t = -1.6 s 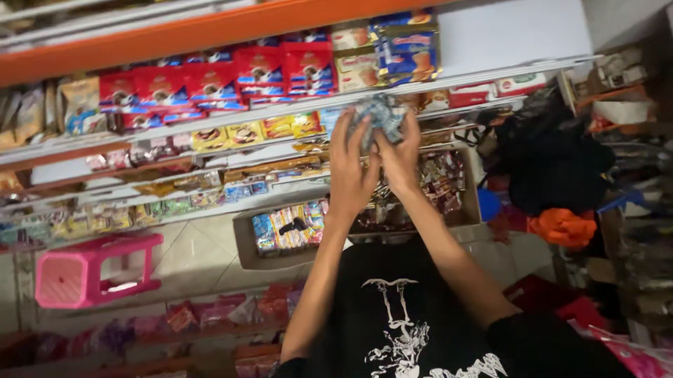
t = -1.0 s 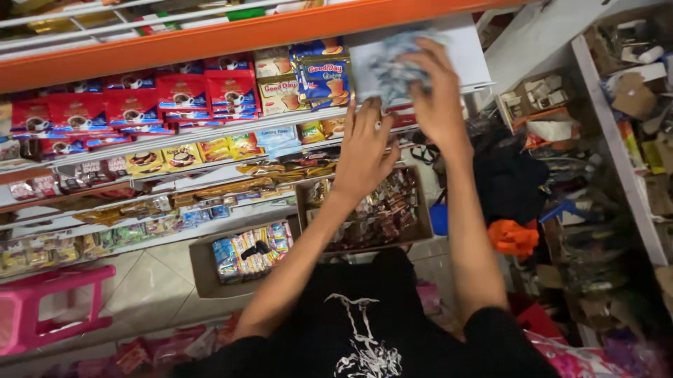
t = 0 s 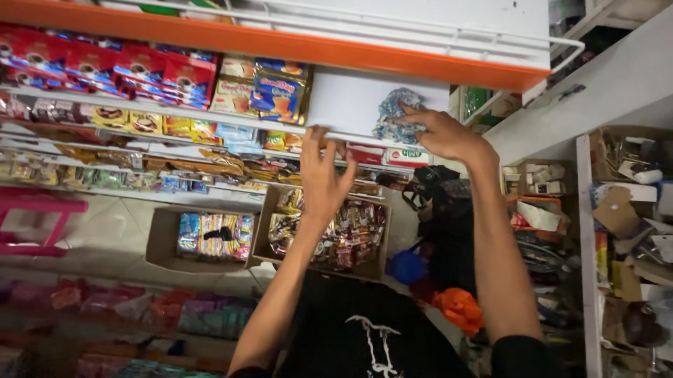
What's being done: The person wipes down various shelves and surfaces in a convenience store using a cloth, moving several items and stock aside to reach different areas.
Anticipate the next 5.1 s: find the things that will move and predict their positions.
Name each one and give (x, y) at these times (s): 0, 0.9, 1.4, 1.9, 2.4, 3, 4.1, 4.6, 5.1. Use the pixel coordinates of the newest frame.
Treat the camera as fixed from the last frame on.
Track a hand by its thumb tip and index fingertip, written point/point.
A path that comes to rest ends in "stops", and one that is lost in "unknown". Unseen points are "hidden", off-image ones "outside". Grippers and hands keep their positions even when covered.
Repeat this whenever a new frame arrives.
blue and white checkered cloth: (400, 116) (367, 112) (424, 111) (327, 105) (408, 104) (411, 97) (416, 171) (383, 162) (374, 155)
left hand: (347, 155)/(338, 151) (347, 150)/(338, 142) (336, 159)/(333, 144) (339, 152)/(333, 141) (345, 144)/(337, 145) (346, 140)/(338, 144) (346, 138)/(335, 145) (353, 141)/(338, 145) (343, 163)/(337, 148)
right hand: (420, 139)/(393, 119) (371, 131)/(359, 122) (428, 114)/(424, 87) (327, 103)/(319, 90) (414, 103)/(410, 84) (410, 97)/(408, 85) (422, 181)/(431, 170) (379, 168)/(386, 161) (371, 170)/(378, 163)

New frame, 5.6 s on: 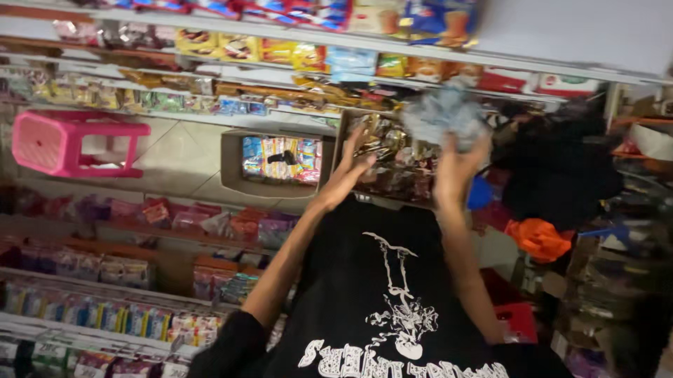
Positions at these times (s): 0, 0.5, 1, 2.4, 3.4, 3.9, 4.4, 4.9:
blue and white checkered cloth: (444, 116) (262, 89) (257, 72) (192, 64) (266, 73) (263, 74) (318, 130) (392, 101)
left hand: (375, 161)/(367, 129) (237, 98)/(247, 93) (242, 69)/(239, 64) (207, 74)/(168, 66) (286, 83)/(264, 64) (275, 78)/(267, 61) (317, 139)/(314, 113) (331, 114)/(330, 84)
right hand: (443, 134)/(465, 120) (286, 153)/(277, 137) (318, 125)/(309, 138) (328, 138)/(312, 127) (340, 157)/(326, 150) (345, 162)/(336, 157) (315, 156)/(336, 112) (392, 114)/(409, 88)

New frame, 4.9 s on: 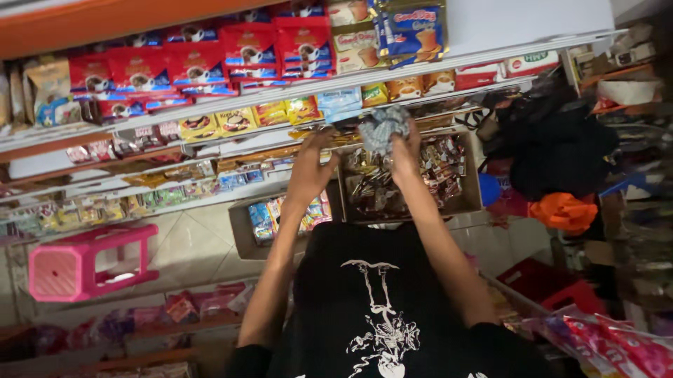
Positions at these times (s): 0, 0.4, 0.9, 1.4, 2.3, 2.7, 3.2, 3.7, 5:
blue and white checkered cloth: (385, 128) (355, 131) (313, 163) (316, 134) (354, 129) (346, 139) (342, 128) (362, 124) (481, 103)
left hand: (338, 154)/(330, 128) (345, 150)/(342, 121) (293, 122)/(294, 100) (291, 115)/(291, 107) (323, 127)/(306, 91) (315, 126)/(308, 91) (318, 123)/(308, 99) (328, 120)/(306, 95) (452, 114)/(448, 70)
right hand: (388, 139)/(395, 113) (361, 129)/(359, 114) (320, 158)/(325, 140) (323, 135)/(320, 131) (370, 130)/(365, 122) (355, 146)/(357, 132) (342, 133)/(346, 120) (377, 126)/(375, 115) (504, 109)/(514, 98)

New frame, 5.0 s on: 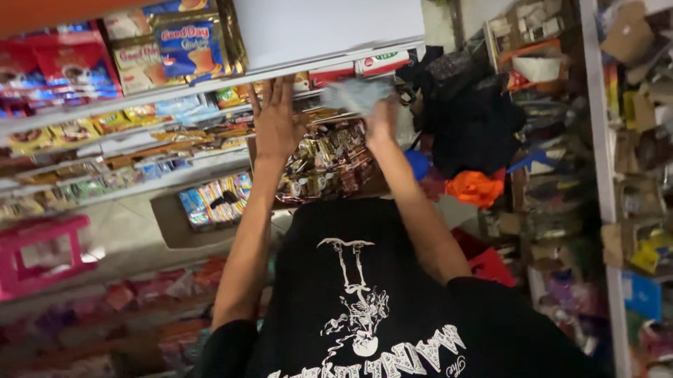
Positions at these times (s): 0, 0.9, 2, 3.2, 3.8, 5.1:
blue and white checkered cloth: (360, 96) (307, 103) (202, 217) (257, 242) (249, 236) (126, 250)
left hand: (303, 118)/(288, 73) (283, 154)/(253, 115) (205, 219)/(206, 216) (257, 241)/(268, 238) (253, 238)/(235, 228) (119, 262)/(126, 240)
right hand: (379, 103)/(394, 89) (316, 110)/(323, 94) (194, 186)/(192, 172) (252, 211)/(255, 213) (256, 239)/(257, 220) (139, 278)/(121, 244)

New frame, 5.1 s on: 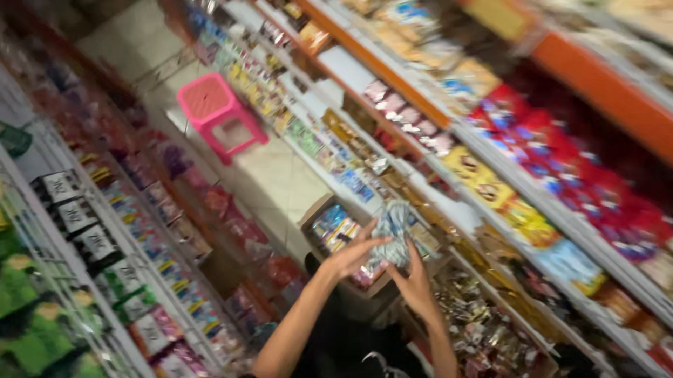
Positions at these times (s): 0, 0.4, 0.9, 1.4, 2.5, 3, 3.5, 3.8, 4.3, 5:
blue and white checkered cloth: (393, 235) (331, 175) (322, 166) (316, 122) outside outside outside outside outside outside
left hand: (378, 234)/(382, 220) (322, 171)/(333, 166) (309, 159)/(322, 162) (312, 132)/(319, 123) outside outside outside outside outside outside
right hand: (385, 265)/(405, 234) (342, 174)/(352, 147) (304, 190)/(310, 178) (293, 133)/(319, 101) outside outside outside outside outside outside

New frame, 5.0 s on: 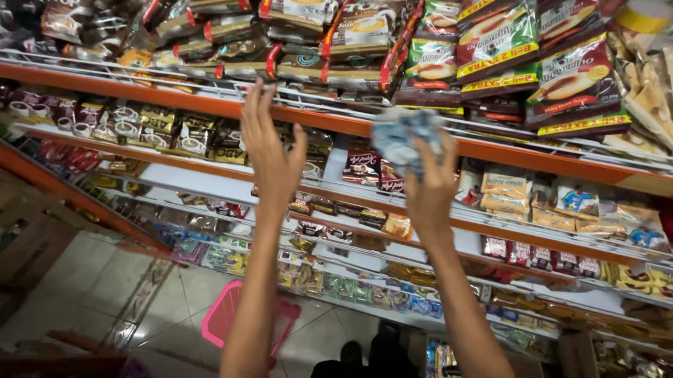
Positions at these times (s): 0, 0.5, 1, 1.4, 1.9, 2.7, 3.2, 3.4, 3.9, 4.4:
blue and white checkered cloth: (408, 138) (346, 135) (278, 104) (280, 107) (287, 103) (204, 116) (289, 113) (244, 105) (283, 125) (328, 130)
left hand: (296, 128)/(278, 92) (285, 119)/(273, 87) (260, 111)/(272, 85) (256, 119)/(264, 89) (293, 129)/(272, 105) (212, 131)/(192, 124) (291, 116)/(281, 109) (252, 100)/(240, 102) (298, 132)/(286, 129) (338, 126)/(335, 130)
right hand: (416, 168)/(415, 137) (347, 150)/(350, 144) (271, 122)/(269, 111) (265, 126)/(270, 116) (315, 142)/(293, 113) (416, 128)/(418, 115) (412, 139)/(423, 120) (406, 137)/(419, 120) (404, 140)/(413, 121) (498, 177)/(494, 168)

